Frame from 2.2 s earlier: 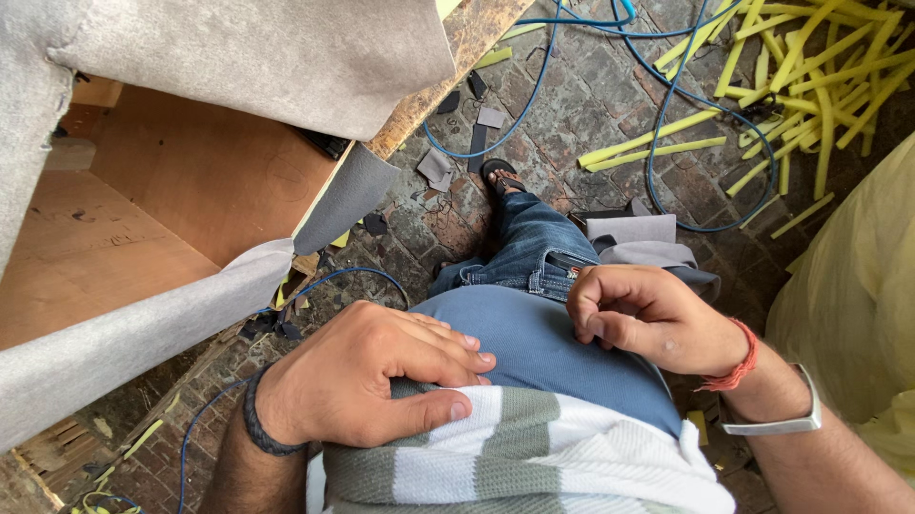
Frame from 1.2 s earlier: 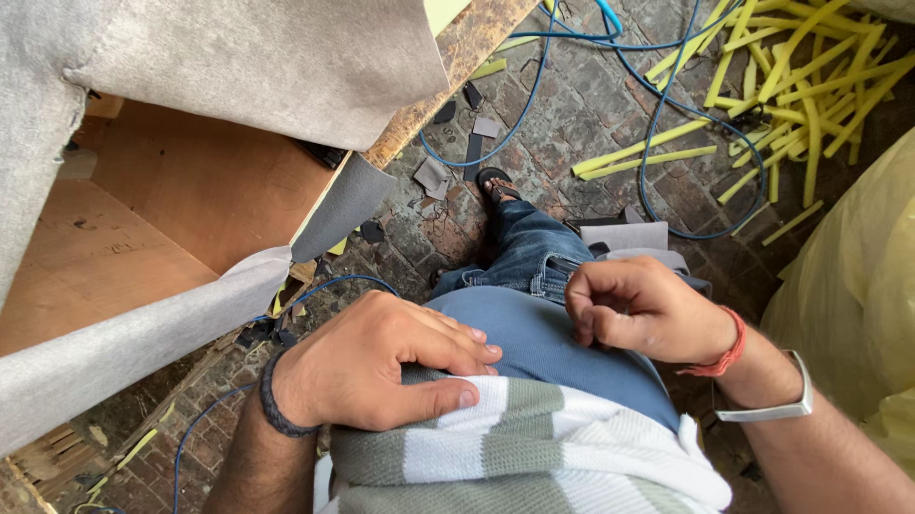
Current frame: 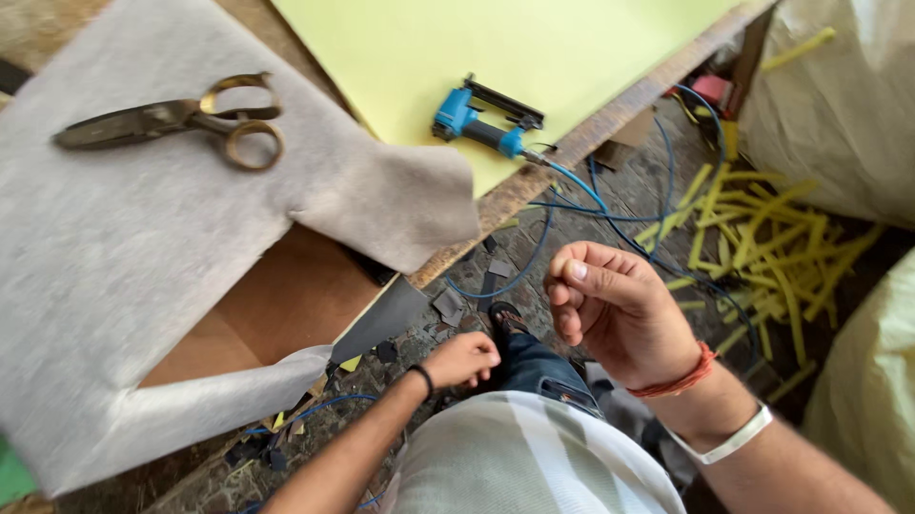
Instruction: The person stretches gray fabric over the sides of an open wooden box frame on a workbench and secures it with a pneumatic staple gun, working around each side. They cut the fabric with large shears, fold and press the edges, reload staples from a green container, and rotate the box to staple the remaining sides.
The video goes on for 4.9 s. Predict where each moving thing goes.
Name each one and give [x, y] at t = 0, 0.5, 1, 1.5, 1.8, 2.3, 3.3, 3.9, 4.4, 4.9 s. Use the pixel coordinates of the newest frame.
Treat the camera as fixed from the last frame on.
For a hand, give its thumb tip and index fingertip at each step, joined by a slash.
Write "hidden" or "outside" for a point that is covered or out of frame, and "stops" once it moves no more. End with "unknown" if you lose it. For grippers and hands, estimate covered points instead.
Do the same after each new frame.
wooden box covered in gray fabric: [200, 243] [200, 243] [200, 243] [200, 243] [200, 243] [200, 243] [200, 243] [153, 220] [143, 202] [146, 199]
large brass-handled shears: [183, 117] [183, 117] [183, 117] [183, 117] [183, 117] [183, 117] [183, 117] [210, 72] [249, 63] [383, 61]
left hand: [494, 359]/[492, 362] [473, 359]/[486, 364] [523, 321]/[519, 318] [498, 376]/[532, 378] [437, 356]/[450, 366] [427, 371]/[461, 355] [179, 242]/[160, 215] [241, 244]/[170, 203] [154, 225]/[121, 208] [124, 246]/[104, 227]
right hand: [579, 264]/[565, 273] [454, 246]/[439, 249] [368, 223]/[360, 268] [314, 194]/[316, 231] [282, 196]/[290, 232] [227, 179]/[255, 162] [251, 75]/[260, 83] [286, 94]/[268, 61] [312, 72]/[332, 59] [382, 82]/[408, 86]

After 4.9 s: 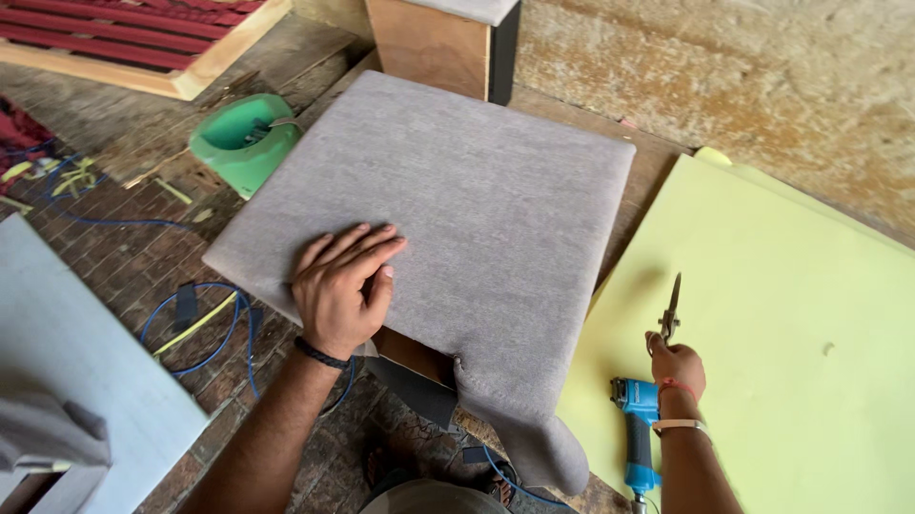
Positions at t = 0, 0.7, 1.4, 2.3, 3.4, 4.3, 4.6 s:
wooden box covered in gray fabric: [436, 243] [426, 248] [458, 253] [511, 212] [429, 204] [410, 270] [420, 227]
large brass-handled shears: [669, 320] hidden hidden hidden [605, 310] [622, 358] [627, 325]
left hand: [387, 264]/[398, 242] [323, 294]/[239, 236] [373, 290]/[317, 235] [431, 302]/[427, 307] [498, 190]/[537, 157] [479, 321]/[487, 293] [464, 298]/[466, 272]
right hand: [646, 333]/[657, 356] [407, 372]/[372, 288] [398, 202]/[371, 154] [472, 64]/[497, 68] [469, 320]/[474, 319] [601, 363]/[615, 352] [588, 339]/[628, 333]

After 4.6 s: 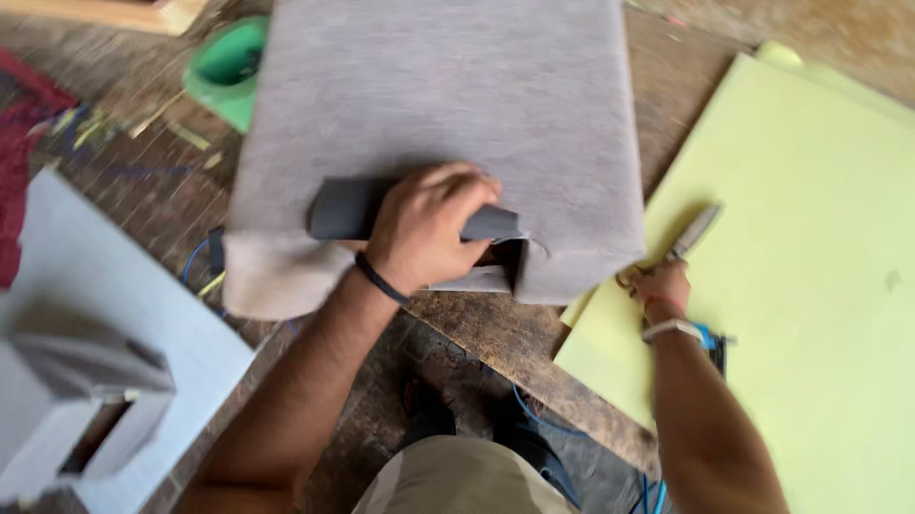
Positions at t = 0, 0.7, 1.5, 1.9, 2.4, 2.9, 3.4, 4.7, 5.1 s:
wooden box covered in gray fabric: [436, 143] [412, 178] stops
large brass-handled shears: [676, 253] [622, 361] [399, 429] [416, 406] [414, 392] [392, 348] [392, 357] [546, 232] [556, 223]
left hand: [490, 227]/[492, 197] [395, 230]/[408, 223] [421, 244]/[418, 227] [422, 229]/[423, 224] [403, 256]/[407, 257] [407, 262]/[416, 259] [416, 263]/[419, 270] [412, 259]/[420, 250] [408, 257]/[417, 245]
right hand: [624, 269]/[669, 261] [640, 380]/[639, 395] [443, 456]/[460, 471] [455, 440]/[473, 457] [442, 442]/[462, 438] [418, 395]/[437, 411] [424, 402]/[436, 422] [626, 277]/[652, 256] [635, 269]/[653, 249]

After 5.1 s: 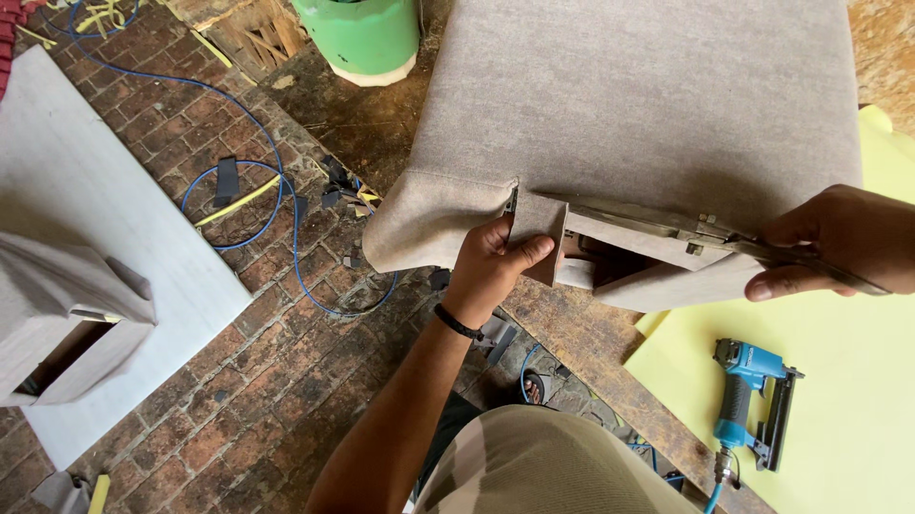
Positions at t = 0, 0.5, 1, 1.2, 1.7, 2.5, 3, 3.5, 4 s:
large brass-handled shears: [708, 237] [718, 249] [681, 249] [682, 251] [699, 171] [681, 149] stops
blue pneumatic staple gun: [751, 397] [751, 397] [751, 397] [751, 397] [751, 397] [751, 397] [751, 397] [759, 415] [671, 400]
left hand: [545, 242]/[549, 230] [541, 248]/[543, 241] [542, 253]/[543, 245] [535, 258]/[533, 254] [500, 249]/[506, 232] [574, 218]/[623, 164] [554, 237]/[615, 193] [518, 235]/[575, 193] [526, 226]/[575, 219]
right hand: [765, 297]/[776, 280] [765, 312]/[777, 294] [726, 313]/[751, 302] [728, 312]/[754, 301] [708, 255]/[729, 252] [584, 249]/[585, 236] [586, 294]/[582, 261] [715, 395]/[772, 395] [644, 397]/[650, 387]

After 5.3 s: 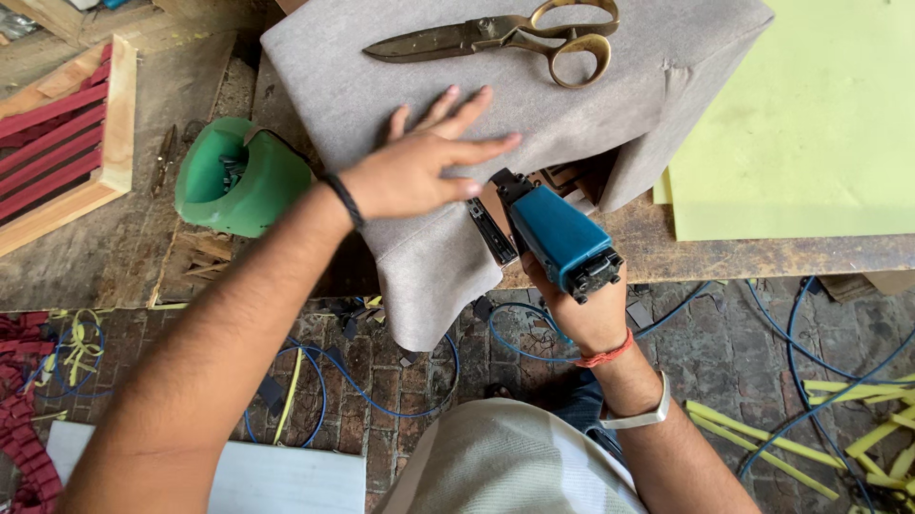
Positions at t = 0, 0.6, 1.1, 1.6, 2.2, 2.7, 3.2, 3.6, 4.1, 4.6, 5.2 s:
wooden box covered in gray fabric: [508, 121] [509, 126] [509, 131] [507, 133] [505, 126] [511, 121] [509, 118] [517, 118] [531, 103] [502, 95] [491, 75]
blue pneumatic staple gun: [555, 240] [533, 257] [535, 262] [529, 258] [543, 249] [539, 244] [547, 251] [567, 257] [547, 233] [631, 240] [748, 190]
left hand: [478, 190]/[513, 137] [467, 195]/[471, 99] [470, 197]/[473, 101] [472, 199]/[475, 101] [466, 191]/[474, 100] [464, 192]/[470, 101] [453, 183]/[463, 102] [424, 159]/[435, 115] [388, 150]/[407, 128] [535, 108]/[461, 59] [594, 73]/[555, 6]
right hand: [526, 261]/[535, 242] [500, 281]/[509, 258] [504, 288]/[515, 259] [501, 285]/[510, 272] [514, 275]/[521, 259] [513, 271]/[520, 261] [516, 280]/[524, 261] [547, 261]/[528, 253] [534, 239]/[507, 238] [610, 265]/[603, 245] [713, 208]/[714, 198]

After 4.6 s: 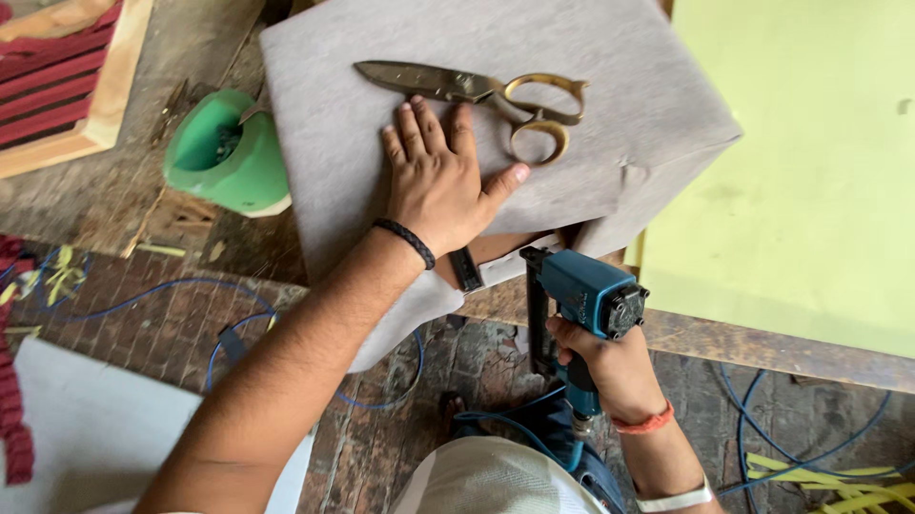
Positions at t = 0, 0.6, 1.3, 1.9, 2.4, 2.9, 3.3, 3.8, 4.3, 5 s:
wooden box covered in gray fabric: [479, 157] [473, 137] stops
blue pneumatic staple gun: [579, 314] [695, 294] [663, 282] [484, 31] [482, 54] [482, 54] [482, 54] [485, 36] [765, 133] [564, 270]
left hand: [516, 168]/[457, 103] [577, 148]/[553, 76] [546, 171]/[590, 107] [550, 165]/[550, 151] [576, 161]/[602, 98] [585, 165]/[604, 99] [579, 153]/[594, 89] [570, 169]/[561, 174] [581, 150]/[591, 94] [556, 157]/[569, 97]
right hand: [557, 331]/[557, 308] [662, 301]/[667, 289] [643, 306]/[646, 257] [475, 87]/[426, 7] [575, 199]/[554, 185] [609, 171]/[571, 140] [699, 227]/[671, 230] [466, 113]/[449, 14] [724, 222]/[742, 170] [582, 252]/[580, 271]

